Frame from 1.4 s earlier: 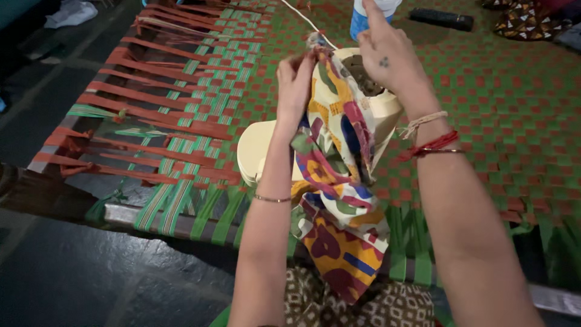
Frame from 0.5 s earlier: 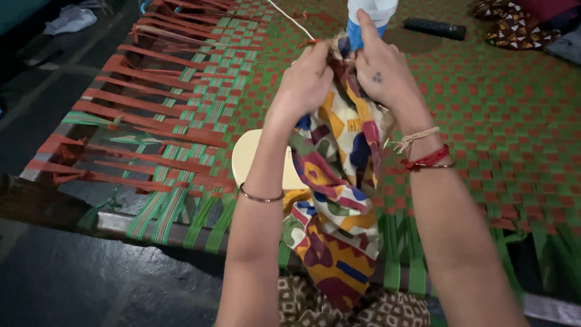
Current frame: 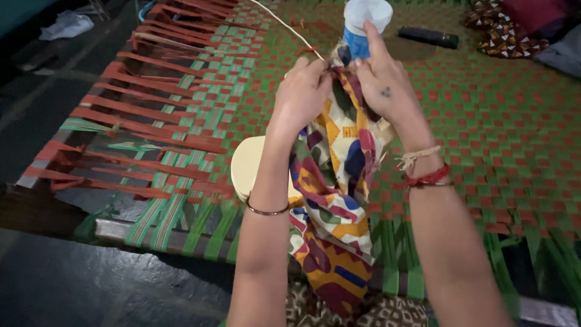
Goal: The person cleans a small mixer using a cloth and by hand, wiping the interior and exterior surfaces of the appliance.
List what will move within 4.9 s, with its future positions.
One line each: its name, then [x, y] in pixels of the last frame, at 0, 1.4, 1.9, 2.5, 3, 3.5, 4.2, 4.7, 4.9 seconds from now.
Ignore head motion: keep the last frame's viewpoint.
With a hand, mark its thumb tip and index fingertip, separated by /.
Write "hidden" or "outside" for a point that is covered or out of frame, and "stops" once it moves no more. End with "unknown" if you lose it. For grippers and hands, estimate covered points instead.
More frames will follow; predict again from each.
multicolored patterned cloth: [334, 182] [321, 178] [319, 187] [336, 183] [325, 182] [320, 189] [343, 190] [326, 183] [319, 192]
left hand: [328, 76]/[325, 71] [329, 87]/[343, 90] [310, 102]/[320, 99] [346, 122]/[338, 90] [330, 86]/[344, 85] [312, 95]/[322, 99] [332, 133]/[330, 119] [309, 88]/[318, 82] [302, 102]/[314, 107]
right hand: [360, 63]/[369, 21] [363, 75]/[388, 31] [370, 72]/[389, 37] [369, 71]/[388, 37] [367, 71]/[391, 35] [355, 74]/[376, 30] [350, 62]/[351, 44] [354, 61]/[354, 40] [349, 63]/[350, 43]

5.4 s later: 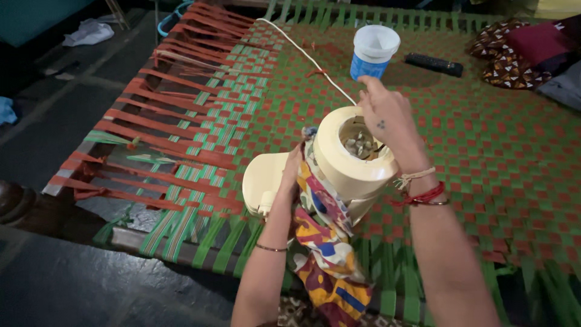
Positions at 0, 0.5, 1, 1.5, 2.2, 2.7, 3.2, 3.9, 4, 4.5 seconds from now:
multicolored patterned cloth: [327, 232] [340, 245] [344, 226] [332, 214] [324, 228] [325, 236] [335, 246] [346, 244] [343, 238] [335, 222]
left hand: [302, 147]/[311, 142] [314, 178]/[311, 162] [347, 140]/[335, 114] [321, 120]/[330, 113] [309, 138]/[319, 134] [298, 151]/[302, 144] [306, 179]/[305, 170] [340, 185]/[336, 166] [346, 175]/[326, 140] [336, 140]/[332, 111]

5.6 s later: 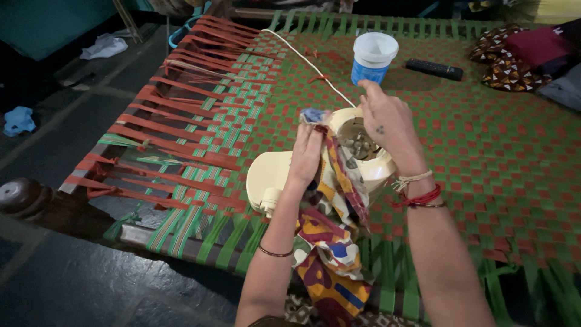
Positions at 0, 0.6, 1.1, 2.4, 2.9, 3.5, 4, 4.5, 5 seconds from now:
multicolored patterned cloth: [332, 223] [326, 233] [329, 240] [341, 216] [332, 216] [326, 222] [324, 235] stops
left hand: [317, 129]/[327, 115] [302, 149]/[311, 144] [300, 166]/[302, 157] [352, 148]/[338, 116] [337, 133]/[334, 110] [310, 131]/[317, 125] [302, 151]/[307, 143] [291, 153]/[304, 148] [291, 153]/[303, 149]

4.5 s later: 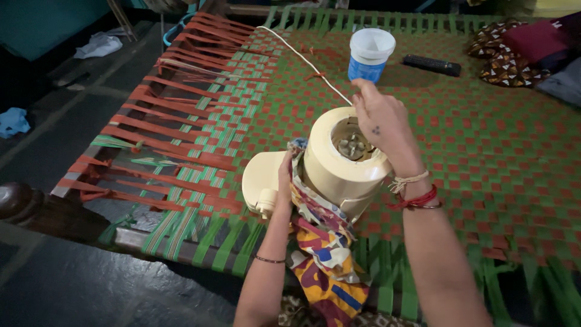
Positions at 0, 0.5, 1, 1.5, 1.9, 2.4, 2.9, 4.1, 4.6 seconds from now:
multicolored patterned cloth: [323, 238] [324, 238] [330, 236] [335, 225] [335, 219] [331, 216] [330, 218] [326, 228] [328, 241]
left hand: [288, 153]/[301, 148] [287, 153]/[299, 149] [307, 166]/[303, 153] [330, 160]/[319, 133] [349, 152]/[332, 124] [347, 138]/[334, 114] [342, 137]/[331, 110] [305, 147]/[310, 140] [298, 166]/[299, 154]

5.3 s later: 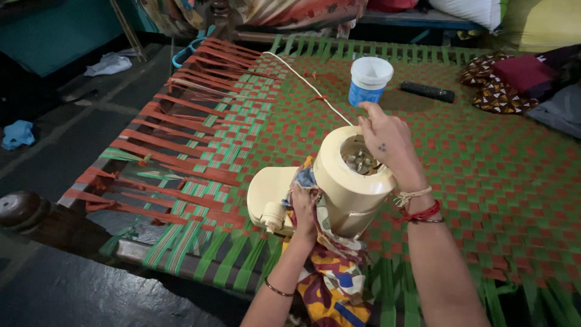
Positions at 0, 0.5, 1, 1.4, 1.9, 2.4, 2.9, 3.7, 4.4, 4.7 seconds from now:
multicolored patterned cloth: [332, 256] [334, 253] [335, 249] [331, 252] [333, 248] [337, 240] [328, 230] [323, 240] [325, 249] [325, 248]
left hand: [305, 187]/[303, 174] [333, 189]/[322, 167] [329, 185]/[321, 164] [311, 185]/[311, 170] [304, 179]/[305, 169] [323, 175]/[317, 153] [329, 141]/[332, 135] [312, 151]/[319, 144] [301, 166]/[308, 160] [298, 166]/[306, 163]

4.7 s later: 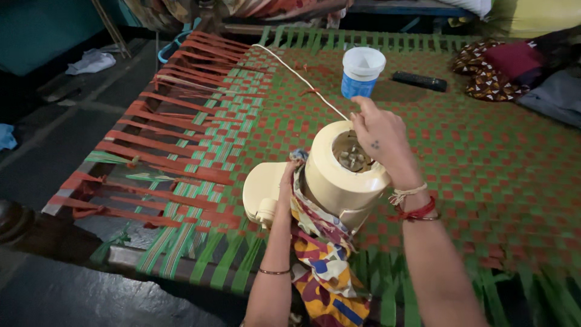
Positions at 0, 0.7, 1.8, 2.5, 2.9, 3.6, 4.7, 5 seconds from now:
multicolored patterned cloth: [323, 247] [325, 248] [325, 248] [324, 248] [328, 247] [330, 250] [328, 247] [335, 242]
left hand: [293, 165]/[301, 161] [292, 166]/[301, 162] [291, 167]/[300, 162] [293, 169]/[301, 163] [295, 171]/[295, 159] [306, 178]/[297, 170] [307, 173]/[303, 159] [329, 170]/[318, 150]

